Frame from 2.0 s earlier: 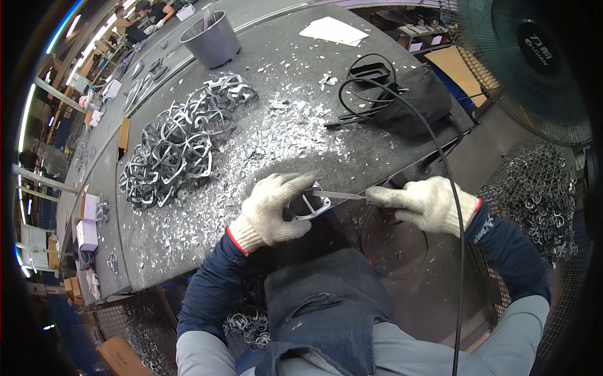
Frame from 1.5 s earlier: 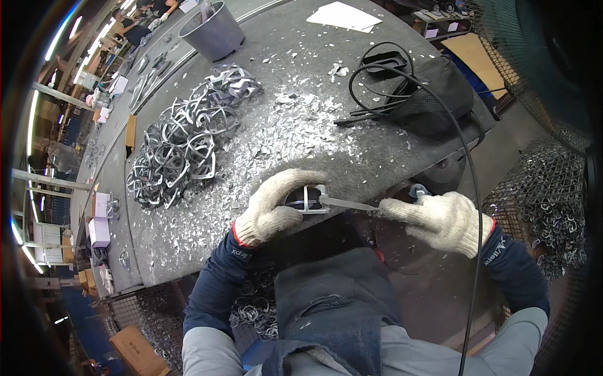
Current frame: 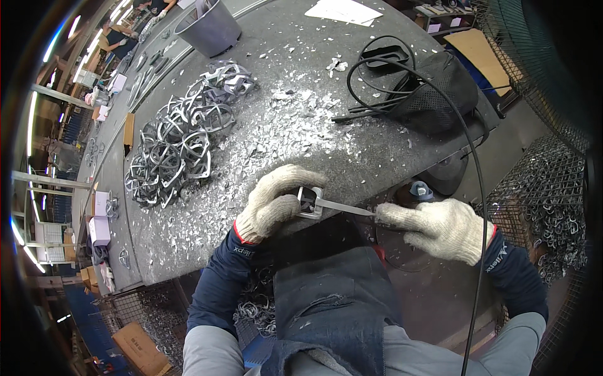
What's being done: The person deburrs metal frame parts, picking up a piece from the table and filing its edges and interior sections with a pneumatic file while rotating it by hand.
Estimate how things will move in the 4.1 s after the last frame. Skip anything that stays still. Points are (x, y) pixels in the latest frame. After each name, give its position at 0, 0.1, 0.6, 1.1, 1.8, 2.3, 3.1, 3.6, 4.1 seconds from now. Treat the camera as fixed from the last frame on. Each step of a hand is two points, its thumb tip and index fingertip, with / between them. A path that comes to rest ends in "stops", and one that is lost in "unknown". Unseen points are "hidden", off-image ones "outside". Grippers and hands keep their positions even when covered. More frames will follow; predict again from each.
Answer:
pneumatic file: (399, 219) (398, 218) (397, 233) (405, 237) (398, 243) (400, 250) (404, 241) (375, 250) (354, 261)
left hand: (294, 213)/(320, 181) (296, 213)/(320, 182) (304, 215)/(319, 183) (305, 213)/(323, 185) (304, 223)/(322, 189) (305, 229)/(325, 192) (308, 233)/(318, 188) (307, 231)/(310, 183) (308, 225)/(304, 179)
right hand: (413, 238)/(382, 209) (410, 237)/(380, 208) (415, 251)/(385, 209) (414, 260)/(386, 214) (416, 263)/(384, 221) (414, 272)/(387, 230) (414, 265)/(389, 218) (386, 272)/(365, 232) (358, 283)/(347, 237)

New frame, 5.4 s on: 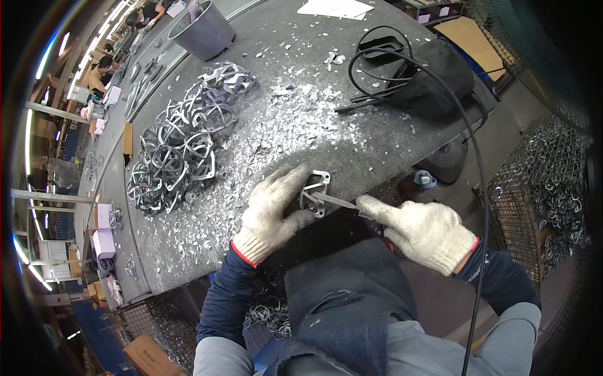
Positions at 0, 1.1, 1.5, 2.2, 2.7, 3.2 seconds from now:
pneumatic file: (381, 215) (380, 209) (382, 233) (387, 236) (380, 240) (388, 216)
left hand: (308, 219)/(304, 169) (311, 219)/(305, 171) (311, 221)/(312, 177) (314, 215)/(321, 175) (307, 213)/(316, 175) (305, 207)/(324, 170)
right hand: (393, 237)/(369, 201) (401, 227)/(365, 196) (392, 253)/(366, 208) (392, 262)/(376, 206) (386, 266)/(371, 213) (400, 236)/(373, 195)

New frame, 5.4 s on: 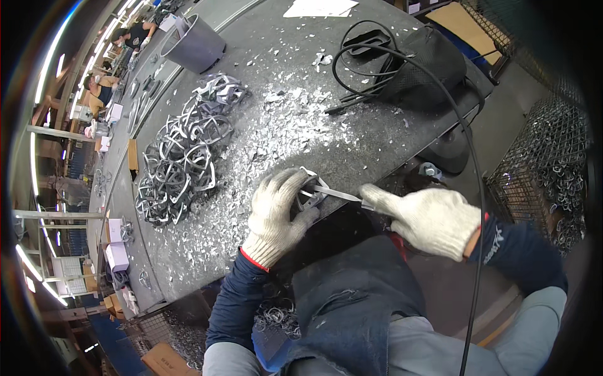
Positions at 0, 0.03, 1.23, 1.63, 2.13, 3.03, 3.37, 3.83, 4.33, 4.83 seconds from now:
pneumatic file: (383, 208) (385, 208) (386, 227) (383, 219) (377, 239) (376, 231) (378, 206) (386, 193) (396, 218) (381, 243)
left hand: (310, 211)/(305, 173) (310, 211)/(305, 173) (311, 214)/(308, 174) (311, 214)/(308, 175) (312, 217)/(320, 181) (315, 212)/(318, 179) (315, 210)/(316, 175) stops
right hand: (397, 210)/(364, 182) (398, 214)/(365, 185) (394, 249)/(375, 202) (400, 236)/(372, 201) (388, 264)/(367, 217) (385, 256)/(367, 209) (396, 230)/(362, 198) (408, 196)/(368, 185) (405, 238)/(373, 201) (385, 262)/(369, 216)

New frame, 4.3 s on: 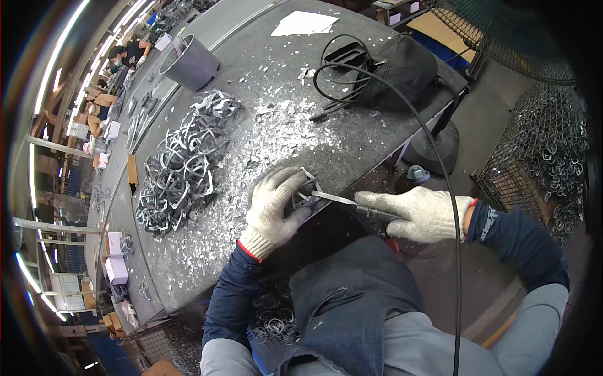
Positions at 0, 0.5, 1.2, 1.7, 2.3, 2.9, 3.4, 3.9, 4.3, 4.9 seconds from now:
silver metal frame part: (304, 189) (304, 189) (298, 187) (279, 193) (270, 218) (252, 241) (246, 240) (245, 239) (238, 232) (248, 229)
pneumatic file: (379, 211) (368, 236) (374, 229) (372, 232) (350, 238) (325, 255) (313, 266) (307, 250) (305, 255) (291, 271)
left hand: (301, 211)/(302, 176) (301, 213)/(301, 177) (301, 211)/(282, 169) (290, 204)/(284, 176) (270, 231)/(261, 194) (231, 237)/(244, 216) (270, 240)/(260, 226) (228, 231)/(240, 245) (218, 244)/(230, 228) (231, 240)/(246, 230)
right hand: (390, 228)/(356, 196) (372, 253)/(355, 214) (382, 251)/(363, 208) (376, 256)/(369, 209) (355, 262)/(342, 209) (334, 278)/(312, 229) (325, 278)/(291, 247) (316, 266)/(291, 222) (312, 272)/(287, 232) (301, 286)/(272, 249)

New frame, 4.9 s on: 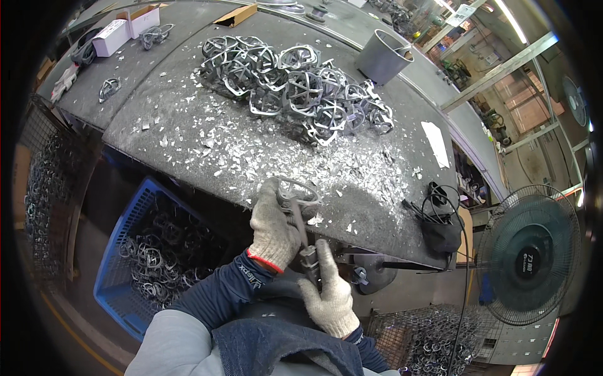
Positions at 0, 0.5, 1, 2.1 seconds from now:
silver metal frame part: (297, 195) (291, 203) (291, 212) (279, 228)
pneumatic file: (312, 266) (323, 267) (336, 275) (317, 281)
left hand: (274, 183)/(290, 191) (259, 184)/(277, 195) (275, 159)/(289, 186) (280, 188)/(289, 211)
right hand: (299, 281)/(321, 238) (312, 281)/(328, 239) (325, 288)/(334, 248) (311, 297)/(314, 251)

